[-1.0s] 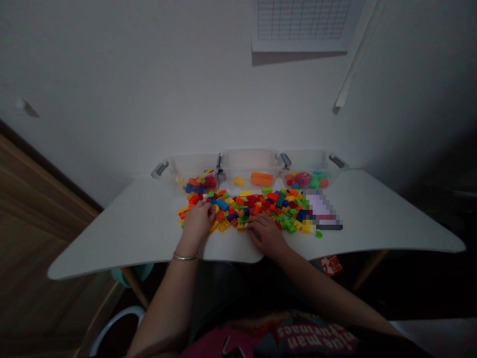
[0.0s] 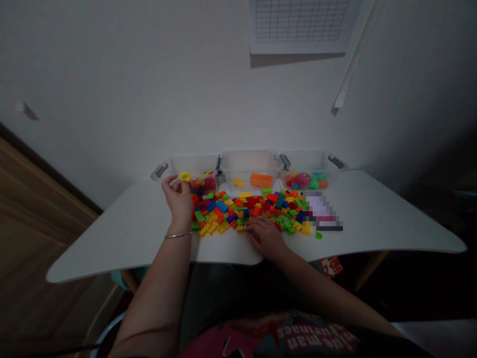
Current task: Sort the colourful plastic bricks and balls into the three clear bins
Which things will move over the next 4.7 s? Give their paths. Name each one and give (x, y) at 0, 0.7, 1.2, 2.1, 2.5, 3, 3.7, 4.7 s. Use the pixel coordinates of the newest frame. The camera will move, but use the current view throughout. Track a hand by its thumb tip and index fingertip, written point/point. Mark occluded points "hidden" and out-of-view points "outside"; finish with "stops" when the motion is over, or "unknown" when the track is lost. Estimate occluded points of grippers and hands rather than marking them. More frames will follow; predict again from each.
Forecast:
left hand: (184, 182)/(179, 176) (197, 187)/(198, 174) (200, 187)/(198, 169) (209, 196)/(210, 195) (211, 196)/(210, 196) (213, 194)/(214, 194) (199, 177)/(202, 175) (228, 213)/(228, 202)

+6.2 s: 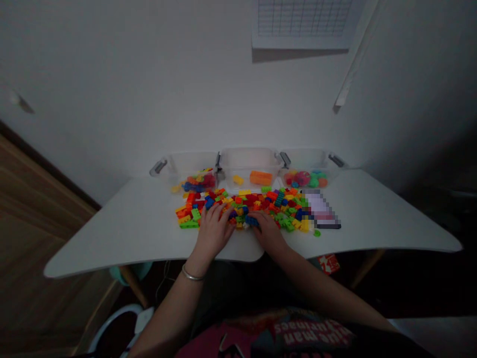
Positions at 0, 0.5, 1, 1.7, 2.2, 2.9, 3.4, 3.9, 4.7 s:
light blue brick: (252, 221) (255, 215) (266, 207) (265, 163) (266, 176) stops
small round green piece: hidden hidden (267, 238) (267, 238) (267, 238) (267, 238) (265, 233) (262, 224) (260, 222)
left hand: (232, 223)/(232, 208) (232, 223)/(232, 207) (228, 219)/(224, 207) (226, 220)/(224, 210) (226, 220)/(225, 211) (226, 221)/(225, 211) (226, 221)/(225, 211) (227, 220)/(225, 209) (258, 225)/(258, 221)
right hand: (255, 225)/(246, 216) (256, 221)/(250, 211) (266, 210)/(264, 203) (268, 164)/(266, 159) (266, 166)/(262, 164) (268, 242)/(259, 240) (269, 237)/(260, 233) (260, 228)/(259, 221) (260, 230)/(257, 224)

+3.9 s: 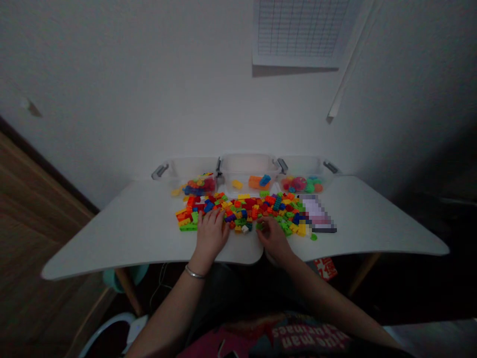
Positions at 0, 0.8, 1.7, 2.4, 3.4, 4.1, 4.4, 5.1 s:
teal brick: hidden hidden hidden hidden hidden (276, 206) (275, 206) (284, 192)
left hand: (227, 222)/(225, 212) (257, 227)/(256, 223) (197, 168)/(199, 164) (210, 185)/(204, 170) (247, 220)/(246, 202) (241, 216)/(246, 208) stops
right hand: (259, 230)/(257, 223) (259, 232)/(256, 226) (258, 234)/(251, 228) (258, 234)/(251, 227) (259, 231)/(253, 223) (282, 208)/(275, 201) (280, 204)/(271, 199) (281, 196)/(283, 187)

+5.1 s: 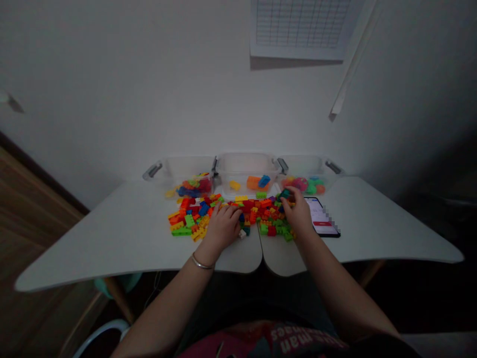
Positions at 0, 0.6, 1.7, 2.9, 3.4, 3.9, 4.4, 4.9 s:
teal brick: (285, 194) (274, 158) (254, 177) stops
orange brick: hidden hidden (268, 201) (269, 199) (273, 196) (279, 162) (270, 173) (262, 181)
right hand: (282, 199)/(284, 189) (275, 161)/(272, 153) (265, 200)/(265, 196) (267, 202)/(265, 193) (268, 196)/(270, 187) (277, 164)/(282, 157) (263, 171)/(261, 175) (270, 180)/(268, 173)

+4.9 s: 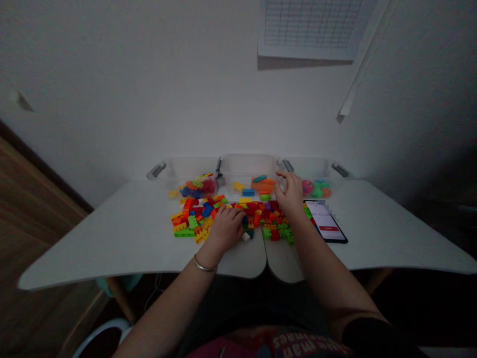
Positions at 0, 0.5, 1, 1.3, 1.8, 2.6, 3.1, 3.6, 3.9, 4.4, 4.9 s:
lime green brick: (265, 198) (265, 198) (263, 200) (261, 201) (262, 202) (279, 173) (271, 183) (265, 190) stops
right hand: (276, 182)/(275, 175) (266, 205)/(268, 195) (266, 204)/(265, 199) (264, 207)/(262, 199) (265, 206)/(265, 206) (282, 177)/(280, 170) (268, 175)/(263, 173) (265, 184)/(261, 171) (257, 195)/(251, 188) (256, 213)/(250, 204) (257, 212)/(253, 203)

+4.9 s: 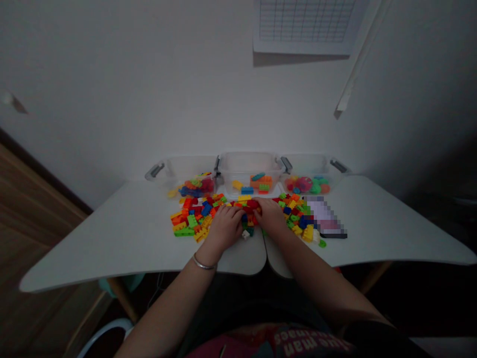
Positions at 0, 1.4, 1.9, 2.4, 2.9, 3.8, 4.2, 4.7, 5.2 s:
red brick: (253, 204) (267, 168) (270, 184) stops
right hand: (256, 210)/(252, 200) (270, 173)/(267, 164) (266, 183)/(263, 169) (303, 219)/(300, 207) (292, 230)/(296, 212) (275, 239)/(287, 210) (269, 238)/(276, 208) (267, 227)/(273, 211) (266, 230)/(273, 211)

